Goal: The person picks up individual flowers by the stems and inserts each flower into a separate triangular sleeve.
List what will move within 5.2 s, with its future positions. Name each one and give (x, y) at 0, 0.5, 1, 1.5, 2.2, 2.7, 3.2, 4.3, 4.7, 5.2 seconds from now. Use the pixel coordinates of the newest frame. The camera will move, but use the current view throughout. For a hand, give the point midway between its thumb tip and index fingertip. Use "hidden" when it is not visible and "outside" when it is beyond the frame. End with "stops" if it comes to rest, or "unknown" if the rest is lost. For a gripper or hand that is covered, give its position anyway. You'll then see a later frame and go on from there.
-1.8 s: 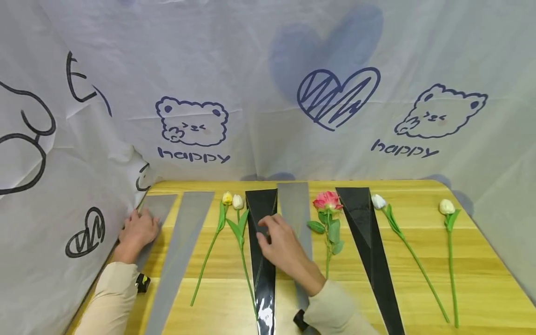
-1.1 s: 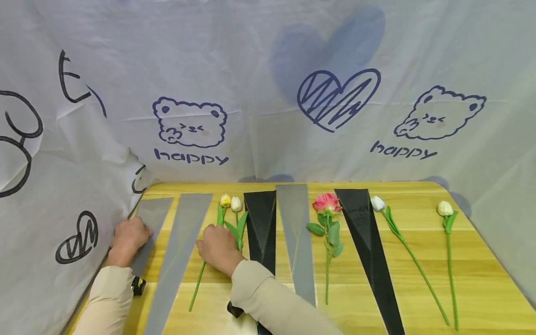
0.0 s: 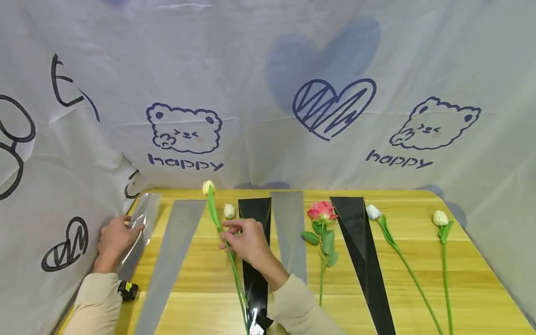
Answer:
yellow tulip: (216, 220) (276, 187) (318, 179) (320, 186) (346, 175) (380, 172) (344, 175) (301, 202) (298, 206) (293, 212)
gray triangular sleeve: (134, 251) (192, 254) (237, 252) (255, 250) (257, 258) (255, 264) (260, 257) (257, 261) (257, 257) (259, 255)
left hand: (143, 219) (187, 203) (233, 207) (247, 212) (255, 223) (265, 228) (267, 226) (271, 223) stops
right hand: (222, 227) (276, 201) (310, 192) (311, 197) (332, 189) (358, 182) (327, 187) (287, 213) (282, 219) (290, 216)

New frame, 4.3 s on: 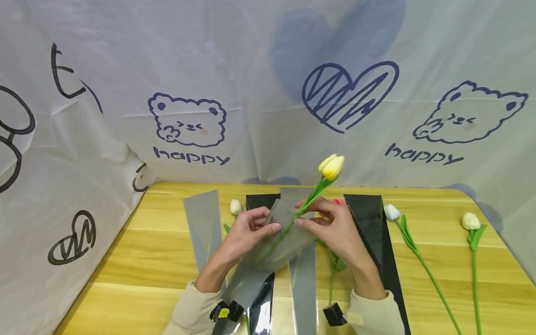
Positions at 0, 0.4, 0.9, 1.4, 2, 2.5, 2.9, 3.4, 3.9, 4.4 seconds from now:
yellow tulip: (307, 203) (304, 208) (299, 213) (294, 215) (285, 216) (284, 222) (292, 221) (290, 221) (283, 223) (268, 207)
gray triangular sleeve: (254, 270) (254, 266) (257, 263) (258, 259) (257, 259) (253, 261) (257, 260) (255, 262) (254, 262) (251, 256)
left hand: (277, 223) (278, 223) (278, 225) (276, 223) (277, 221) (271, 228) (277, 230) (280, 233) (281, 232) (268, 210)
right hand: (294, 213) (289, 219) (298, 216) (309, 200) (296, 206) (302, 206) (310, 205) (309, 205) (298, 213) (297, 214)

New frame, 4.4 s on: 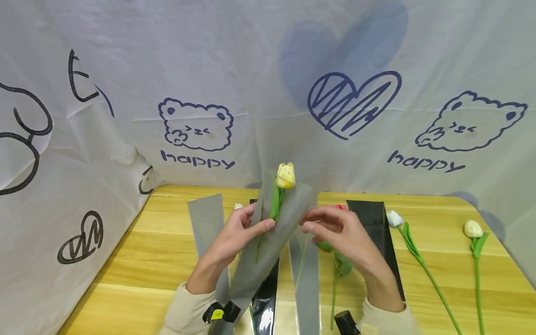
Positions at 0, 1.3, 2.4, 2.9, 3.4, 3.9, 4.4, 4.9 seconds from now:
yellow tulip: (275, 208) (274, 206) (191, 196) (170, 224) stops
gray triangular sleeve: (258, 257) (272, 245) (183, 248) (161, 259) (158, 262) stops
white tulip: (238, 207) (238, 207) (238, 207) (238, 207) (238, 207) (238, 207) (266, 237) (308, 202)
gray triangular sleeve: (208, 231) (208, 231) (208, 231) (208, 231) (208, 231) (208, 231) (205, 258) (221, 257)
left hand: (273, 213) (262, 208) (188, 211) (166, 237) (178, 221) (209, 231) (216, 217) (234, 214)
right hand: (302, 217) (291, 214) (277, 228) (253, 256) (239, 270) (242, 272) (270, 242) (310, 217)

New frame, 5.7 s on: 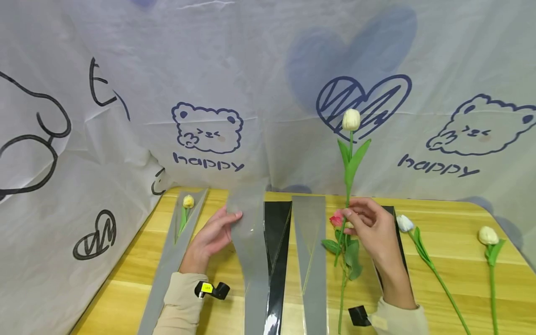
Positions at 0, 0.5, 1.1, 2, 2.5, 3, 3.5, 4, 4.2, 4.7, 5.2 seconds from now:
white tulip: (348, 190) (356, 187) (368, 183) (343, 188) (319, 205) (313, 220) (314, 216) (306, 229) (299, 236) (287, 246) (292, 236)
gray triangular sleeve: (253, 253) (250, 254) (256, 259) (260, 265) (258, 265) (256, 267) (252, 265) (265, 264) (264, 267) (260, 271) (259, 262)
left hand: (241, 205) (252, 208) (261, 223) (284, 225) (285, 225) (287, 230) (282, 228) (289, 232) (291, 231) (292, 231) (286, 238)
right hand: (340, 205) (345, 202) (352, 197) (324, 202) (304, 216) (299, 222) (346, 200) (330, 205) (317, 212) (308, 219) (322, 209)

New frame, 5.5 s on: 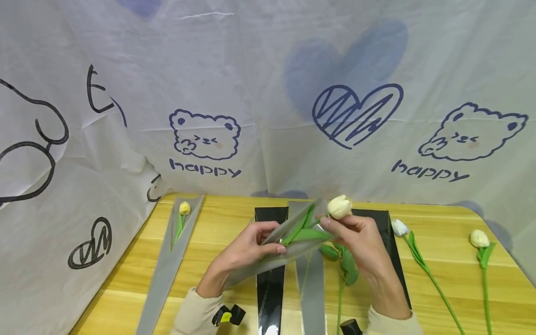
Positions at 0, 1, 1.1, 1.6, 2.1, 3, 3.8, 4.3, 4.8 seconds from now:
white tulip: (288, 241) (277, 230) (279, 230) (302, 232) (286, 214) (284, 219) (235, 214) (229, 234) (223, 234)
gray triangular sleeve: (258, 265) (254, 260) (257, 260) (286, 264) (277, 251) (283, 255) (227, 253) (218, 269) (210, 266)
left hand: (284, 243) (277, 230) (277, 227) (277, 227) (266, 212) (275, 217) (232, 220) (222, 239) (225, 230)
right hand: (317, 215) (325, 211) (317, 215) (322, 206) (300, 212) (301, 210) (324, 205) (341, 210) (343, 219)

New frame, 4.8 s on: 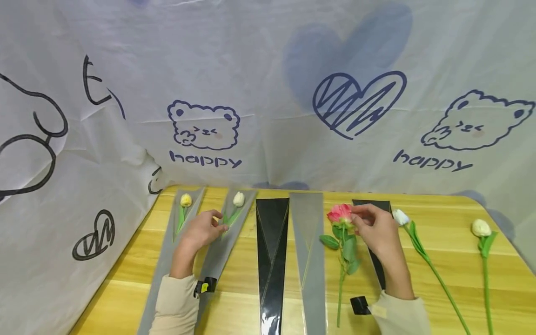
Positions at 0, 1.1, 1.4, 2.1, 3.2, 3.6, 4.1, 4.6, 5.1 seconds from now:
pink rose: (343, 248) (343, 248) (347, 245) (357, 224) (367, 206) (398, 192) (397, 188) (365, 188) (340, 195)
black triangular sleeve: (271, 259) (260, 246) (264, 242) (272, 236) (273, 243) (278, 247) (277, 250) stops
left hand: (227, 223) (267, 218) (275, 212) (276, 205) (285, 206) (289, 215) (297, 222) (304, 223) (305, 221)
right hand: (344, 210) (337, 231) (341, 228) (354, 206) (373, 191) (418, 182) (414, 179) (374, 182) (350, 185)

